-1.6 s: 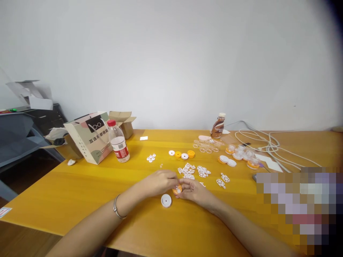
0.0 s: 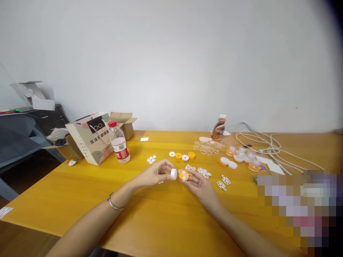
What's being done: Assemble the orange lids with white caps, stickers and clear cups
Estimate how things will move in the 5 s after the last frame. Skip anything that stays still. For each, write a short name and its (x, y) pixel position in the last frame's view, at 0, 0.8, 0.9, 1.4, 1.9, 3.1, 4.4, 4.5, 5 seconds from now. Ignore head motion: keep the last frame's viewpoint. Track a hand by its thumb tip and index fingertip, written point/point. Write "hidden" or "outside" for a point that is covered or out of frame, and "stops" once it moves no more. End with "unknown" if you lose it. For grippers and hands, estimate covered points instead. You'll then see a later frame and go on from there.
orange lid: (184, 176) (182, 183) (183, 183) (183, 184) (182, 185) (179, 185) (180, 203) (181, 205) (183, 206)
round white cap: (174, 174) (178, 181) (178, 181) (179, 182) (178, 183) (178, 180) (181, 199) stops
left hand: (174, 178)/(174, 169) (181, 185)/(177, 181) (181, 185)/(177, 182) (182, 184)/(179, 184) (180, 186)/(177, 186) (179, 181)/(180, 179) (179, 206)/(182, 202) (180, 209)/(183, 203) (175, 179)/(180, 172)
right hand: (183, 180)/(183, 171) (179, 186)/(179, 177) (180, 187)/(179, 178) (181, 190)/(177, 180) (179, 190)/(175, 179) (181, 182)/(178, 181) (210, 181)/(216, 183) (213, 185)/(217, 184) (211, 183)/(211, 185)

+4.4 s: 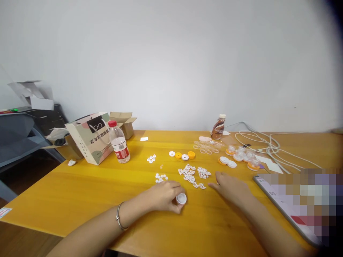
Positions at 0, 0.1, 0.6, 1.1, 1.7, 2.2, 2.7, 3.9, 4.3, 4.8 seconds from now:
white plastic frame with stem: hidden hidden hidden (206, 170) (192, 173) (187, 175) (186, 174) (187, 181) (188, 181) (193, 172)
white perforated plastic piece: (181, 171) (181, 171) (181, 171) (180, 172) (182, 180) (183, 176) (183, 175) (186, 181) (186, 181) (192, 172)
left hand: (180, 206)/(183, 201) (180, 208)/(184, 202) (175, 178)/(180, 172) (178, 177)/(179, 176) (181, 180)/(182, 181) (181, 175)/(181, 175) (183, 179)/(185, 172) (183, 184)/(189, 178) (183, 184)/(188, 179) (182, 182)/(185, 174)
right hand: (210, 181)/(216, 183) (213, 184)/(217, 183) (211, 182)/(211, 185) (208, 172)/(205, 169) (190, 172)/(189, 172) (186, 175)/(184, 175) (188, 173)/(185, 172) (187, 182)/(185, 179) (186, 182)/(185, 179) (190, 173)/(191, 171)

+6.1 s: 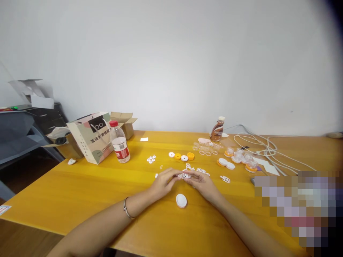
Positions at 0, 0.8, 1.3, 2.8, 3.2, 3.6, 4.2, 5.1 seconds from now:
round white cap: (182, 201) (182, 201) (182, 201) (181, 185) (181, 185) (181, 185) (181, 182) (189, 175)
white plastic frame with stem: (185, 176) (185, 179) (185, 179) (192, 170) (183, 182) (183, 183) (181, 181) (190, 168)
white perforated plastic piece: (186, 176) (185, 179) (185, 180) (192, 170) (183, 182) (183, 183) (181, 181) (190, 168)
white perforated plastic piece: (181, 176) (183, 179) (183, 180) (191, 171) (183, 182) (182, 183) (181, 181) (190, 169)
left hand: (179, 179)/(184, 174) (181, 182)/(186, 176) (182, 183)/(186, 177) (184, 195)/(184, 178) (184, 191)/(183, 179) (184, 192)/(183, 178) (182, 188)/(181, 172) unknown
right hand: (185, 179)/(183, 172) (184, 183)/(182, 171) (184, 183)/(182, 170) (193, 170)/(191, 165) (183, 181)/(180, 178) (183, 183)/(178, 180) (183, 182)/(179, 172) (187, 175)/(188, 170)

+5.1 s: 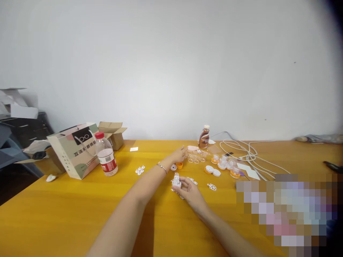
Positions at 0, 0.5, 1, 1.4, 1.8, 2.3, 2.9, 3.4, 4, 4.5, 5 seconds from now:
orange lid: hidden hidden (173, 191) (173, 190) (172, 191) (172, 199) (173, 194) (170, 194) (170, 194) (168, 201) (171, 197)
round white cap: (176, 185) (176, 182) (172, 189) (172, 188) (171, 189) (171, 196) (172, 192) (169, 192) (169, 192) (168, 198) (170, 194)
white plastic frame with stem: (177, 178) (175, 176) (170, 185) (169, 183) (169, 184) (170, 190) (169, 186) hidden hidden hidden hidden
clear plastic cup: hidden (168, 166) (169, 183) (168, 182) (167, 182) (169, 189) (168, 185) (167, 189) (168, 188) (166, 191) (168, 189)
right hand: (174, 185)/(175, 180) (173, 185)/(173, 178) (171, 192)/(174, 187) (170, 191)/(173, 187) (170, 192)/(172, 187) (172, 195)/(172, 191) (171, 192)/(172, 188) (167, 195)/(170, 188) (167, 194)/(169, 189) (169, 197)/(168, 194) (170, 196)/(171, 191)

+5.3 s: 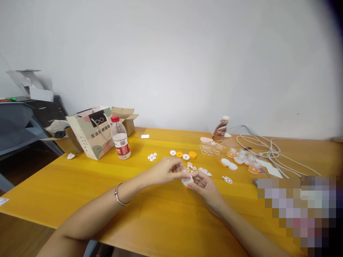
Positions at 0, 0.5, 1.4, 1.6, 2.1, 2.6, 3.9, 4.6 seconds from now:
orange lid: (189, 183) (190, 186) (189, 184) (189, 182) (193, 180) (193, 178) (193, 179) (196, 181)
round white cap: (188, 181) (188, 183) (188, 181) (188, 180) (191, 178) (191, 176) (191, 177) (194, 178)
left hand: (189, 176)/(184, 173) (183, 176)/(194, 172) (185, 176)/(190, 175) (187, 172)/(189, 171) (187, 167)/(178, 172) (188, 168)/(183, 171) (188, 177)/(191, 169) (190, 178)/(196, 167)
right hand: (188, 183)/(188, 179) (191, 178)/(186, 176) (191, 182)/(188, 178) (193, 176)/(186, 174) (191, 180)/(190, 174) (192, 180)/(191, 171) (192, 180)/(191, 173) (196, 174)/(192, 175)

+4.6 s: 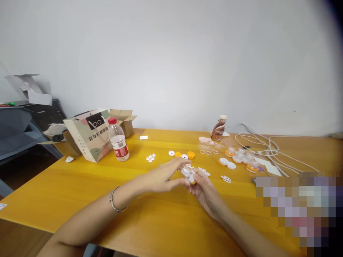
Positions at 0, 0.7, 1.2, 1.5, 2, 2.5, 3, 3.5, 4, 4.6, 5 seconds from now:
orange lid: (192, 181) (198, 181) (195, 190) (197, 187) (195, 184) (188, 200) (197, 181) (196, 181) (198, 179) (233, 146) hidden
round white cap: (191, 178) (195, 180) (193, 188) (194, 185) (192, 185) (187, 198) (195, 179) (194, 178) (196, 176) (230, 145) hidden
clear plastic cup: (187, 172) (191, 179) (190, 186) (191, 183) (188, 180) (189, 177) (189, 174) (190, 174) (190, 173) (226, 144) hidden
left hand: (187, 178)/(192, 168) (188, 177)/(188, 178) (188, 182)/(184, 184) (185, 175)/(185, 181) (186, 177)/(182, 185) (187, 197)/(177, 191) (188, 179)/(197, 170) (189, 175)/(189, 168) (189, 176)/(189, 171) (183, 170)/(184, 163) (180, 180)/(182, 176)
right hand: (192, 175)/(189, 175) (194, 180)/(193, 180) (190, 178)/(189, 186) (193, 185)/(194, 181) (190, 183)/(191, 183) (182, 183)/(186, 198) (195, 171)/(193, 178) (194, 171)/(192, 176) (195, 171)/(193, 174) (221, 145)/(227, 145) (222, 151)/(224, 148)

